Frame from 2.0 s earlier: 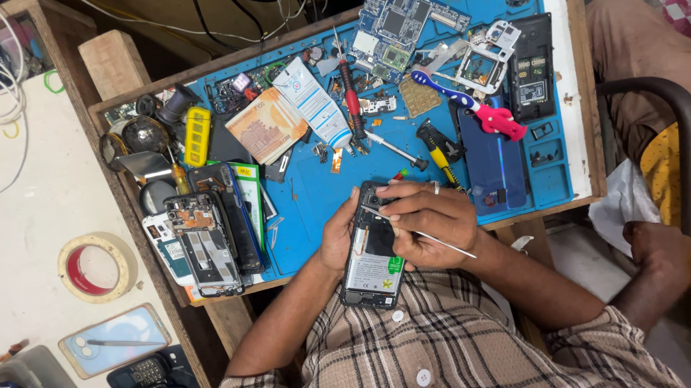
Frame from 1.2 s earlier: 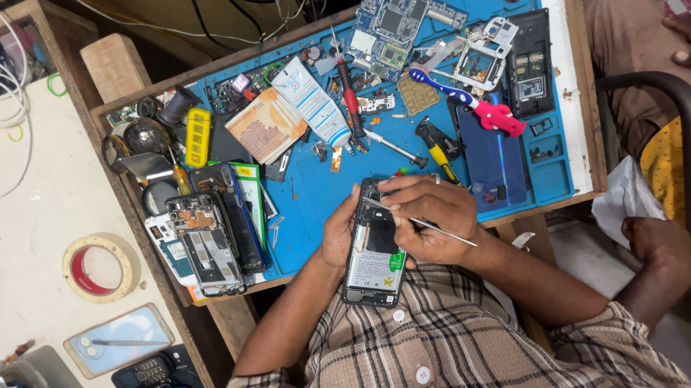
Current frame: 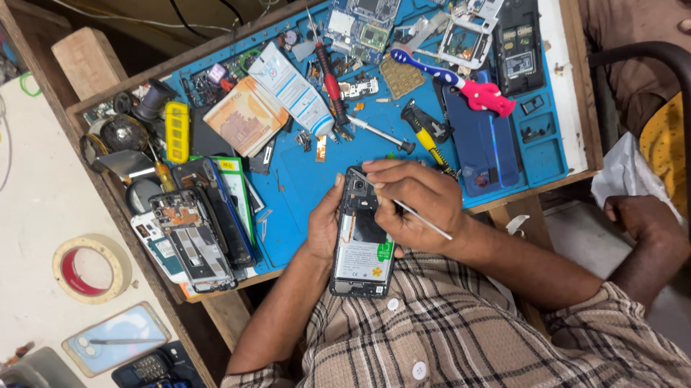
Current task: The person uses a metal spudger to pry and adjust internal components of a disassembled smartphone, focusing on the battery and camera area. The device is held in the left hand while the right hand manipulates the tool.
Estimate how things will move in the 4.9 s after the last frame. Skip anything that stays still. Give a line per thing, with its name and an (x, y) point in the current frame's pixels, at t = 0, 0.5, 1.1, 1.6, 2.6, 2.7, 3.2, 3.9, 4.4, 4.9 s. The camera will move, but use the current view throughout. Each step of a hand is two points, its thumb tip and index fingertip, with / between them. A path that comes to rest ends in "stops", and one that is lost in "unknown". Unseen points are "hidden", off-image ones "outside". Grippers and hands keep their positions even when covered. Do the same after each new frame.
thin metal tweezers (pry tool): (402, 205) (402, 204) (406, 207) (407, 207) (425, 177) (421, 159) (344, 177) (417, 176) (412, 191) (399, 210)
left hand: (334, 176)/(384, 185) (333, 177)/(385, 186) (334, 180)/(388, 189) (334, 180)/(388, 189) (333, 179)/(397, 187) (338, 181)/(397, 188) (348, 185)/(402, 200) (333, 179)/(401, 186) (328, 172)/(395, 191) (331, 178)/(389, 189)
right hand: (377, 195)/(384, 189) (375, 195)/(383, 189) (375, 202)/(386, 196) (378, 200)/(386, 195) (403, 169)/(400, 160) (399, 152)/(383, 146) (366, 195)/(356, 182) (404, 184)/(396, 156) (394, 193)/(394, 184) (378, 206)/(383, 204)

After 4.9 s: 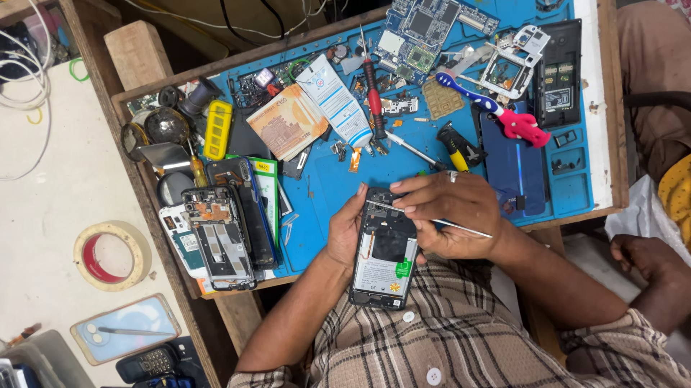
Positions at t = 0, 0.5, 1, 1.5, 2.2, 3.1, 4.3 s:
thin metal tweezers (pry tool): (430, 219) (442, 221) (433, 219) (432, 165) (394, 174) (431, 238) (429, 243)
right hand: (409, 214)/(416, 212) (423, 210)/(430, 212) (411, 214)/(418, 210) (401, 192)/(402, 167) (389, 203)/(387, 183) (411, 237)/(415, 229) (406, 237)/(417, 234)

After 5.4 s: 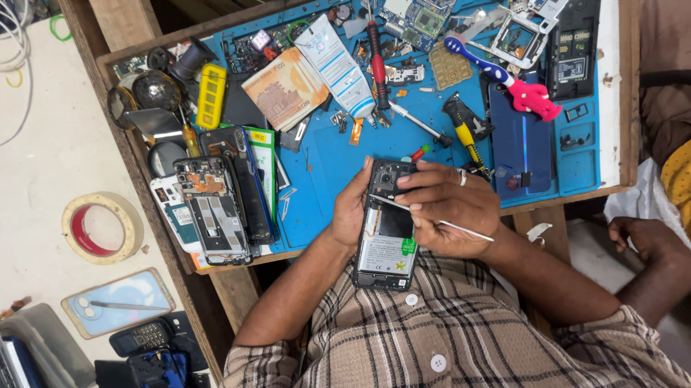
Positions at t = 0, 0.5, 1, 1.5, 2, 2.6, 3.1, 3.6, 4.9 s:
opened black smartphone with green battery tab: (389, 225) (389, 222) (388, 221) (390, 224) (391, 229) (382, 221) (337, 168) (327, 166) (336, 172)
thin metal tweezers (pry tool): (432, 218) (428, 220) (439, 196) (385, 173) (368, 177) (435, 151) (411, 271) (400, 263) (388, 244)
left hand: (365, 160)/(404, 171) (365, 157)/(403, 170) (362, 158)/(413, 166) (379, 160)/(429, 179) (385, 160)/(434, 188) (362, 153)/(426, 174) (264, 120)/(356, 101) (252, 131)/(335, 105) (263, 144)/(347, 114)
right hand: (409, 210)/(421, 213) (406, 215)/(418, 215) (418, 199)/(421, 184) (412, 228)/(378, 193) (405, 221)/(374, 191) (423, 182)/(428, 180) (391, 258)/(379, 254) (379, 262)/(372, 253) (363, 240)/(361, 228)

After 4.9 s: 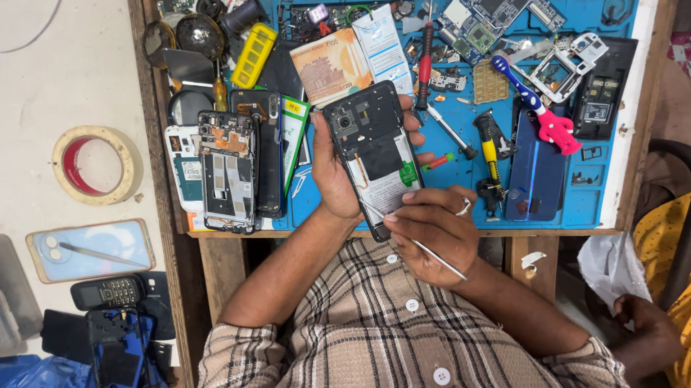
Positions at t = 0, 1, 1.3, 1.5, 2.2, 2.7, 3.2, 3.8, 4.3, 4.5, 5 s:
opened black smartphone with green battery tab: (376, 160) (359, 142) (357, 140) (367, 143) (349, 139) (350, 137) (347, 141) (344, 144) (348, 157) (348, 153) (343, 145)
thin metal tweezers (pry tool): (413, 240) (426, 251) (430, 249) (430, 241) (462, 231) (452, 239) (450, 231) (446, 204) (471, 188) (492, 183) (479, 179)
left hand: (309, 114)/(401, 105) (282, 103)/(376, 82) (280, 104)/(375, 79) (293, 105)/(386, 86) (269, 104)/(365, 81) (267, 106)/(361, 80) (263, 99)/(360, 77) (257, 112)/(362, 84) (261, 113)/(370, 89) (256, 113)/(366, 85) (256, 105)/(360, 79)
right hand: (388, 232)/(389, 220) (402, 235)/(398, 231) (402, 235)/(401, 232) (397, 229)/(397, 222) (434, 211)/(434, 207) (427, 223)/(425, 218) (425, 222)/(431, 219) (410, 202)/(419, 185) (449, 172)/(438, 167) (475, 166)/(464, 162) (461, 176)/(459, 167)

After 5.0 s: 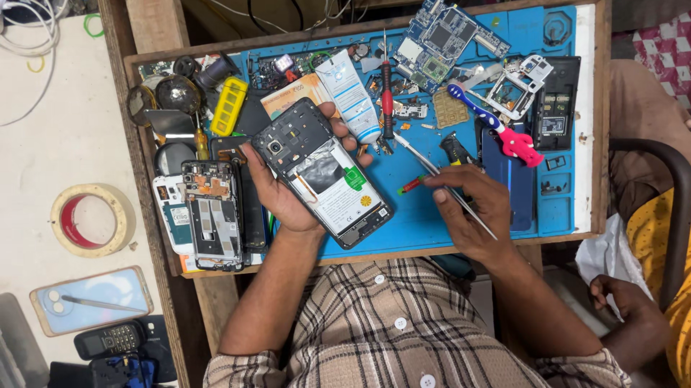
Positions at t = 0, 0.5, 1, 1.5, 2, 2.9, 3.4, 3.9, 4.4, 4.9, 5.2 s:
opened black smartphone with green battery tab: (321, 174) (326, 181) (339, 184) (344, 180) (349, 177) (360, 186) (364, 193) (370, 199) (374, 201) (365, 194) (364, 189)
thin metal tweezers (pry tool): (451, 192) (465, 191) (469, 200) (430, 221) (430, 227) (429, 220) (424, 210) (431, 220) (437, 224) (442, 230) (441, 232)
left hand: (238, 145)/(329, 113) (242, 149)/(337, 120) (252, 158)/(344, 113) (263, 158)/(345, 115) (269, 159)/(352, 122) (287, 162)/(374, 142) (295, 168)/(381, 148) (303, 168)/(388, 153) (308, 171)/(394, 156) (295, 167)/(370, 146) (294, 166)/(378, 144)
right hand: (435, 191)/(431, 183) (447, 182)/(441, 165) (455, 190)/(445, 173) (416, 218)/(420, 203) (413, 220)/(419, 209) (411, 204)/(421, 201) (409, 196)/(416, 192) (415, 205)/(423, 199) (420, 210)/(430, 205) stops

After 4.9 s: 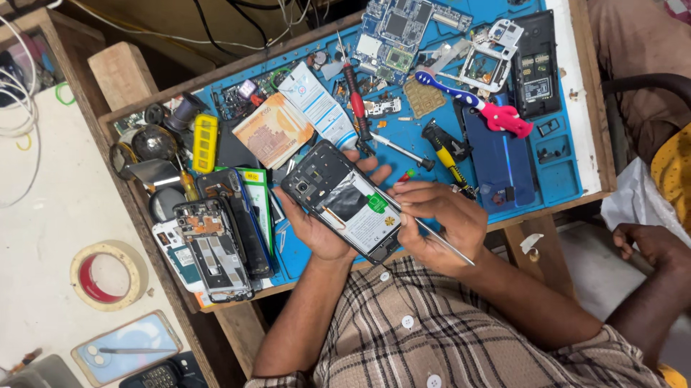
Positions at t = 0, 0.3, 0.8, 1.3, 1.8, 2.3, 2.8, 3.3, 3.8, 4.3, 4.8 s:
opened black smartphone with green battery tab: (345, 202) (342, 197) (356, 209) (357, 208) (352, 201) (359, 206) (335, 196) (340, 197) (335, 198) (355, 208) (373, 218)
thin metal tweezers (pry tool): (424, 226) (424, 228) (412, 211) (419, 209) (436, 237) (433, 237) (440, 247) (442, 245) (436, 244) (414, 219) (411, 201)
left hand: (272, 190)/(340, 154) (270, 189)/(347, 151) (288, 193)/(361, 162) (288, 191)/(357, 155) (279, 188)/(362, 154) (286, 183)/(372, 159) (257, 190)/(334, 151) (264, 192)/(340, 154) (258, 195)/(335, 152) (286, 197)/(366, 164) (307, 193)/(361, 179)
right hand: (401, 212)/(410, 207) (400, 215)/(408, 209) (393, 196)/(397, 192) (397, 192)/(403, 190) (408, 223)/(420, 217) (412, 218)/(418, 215) (416, 227)/(421, 224) (414, 226)/(419, 222) (413, 226)/(419, 222) (391, 201)/(396, 197) (387, 187)/(394, 182)

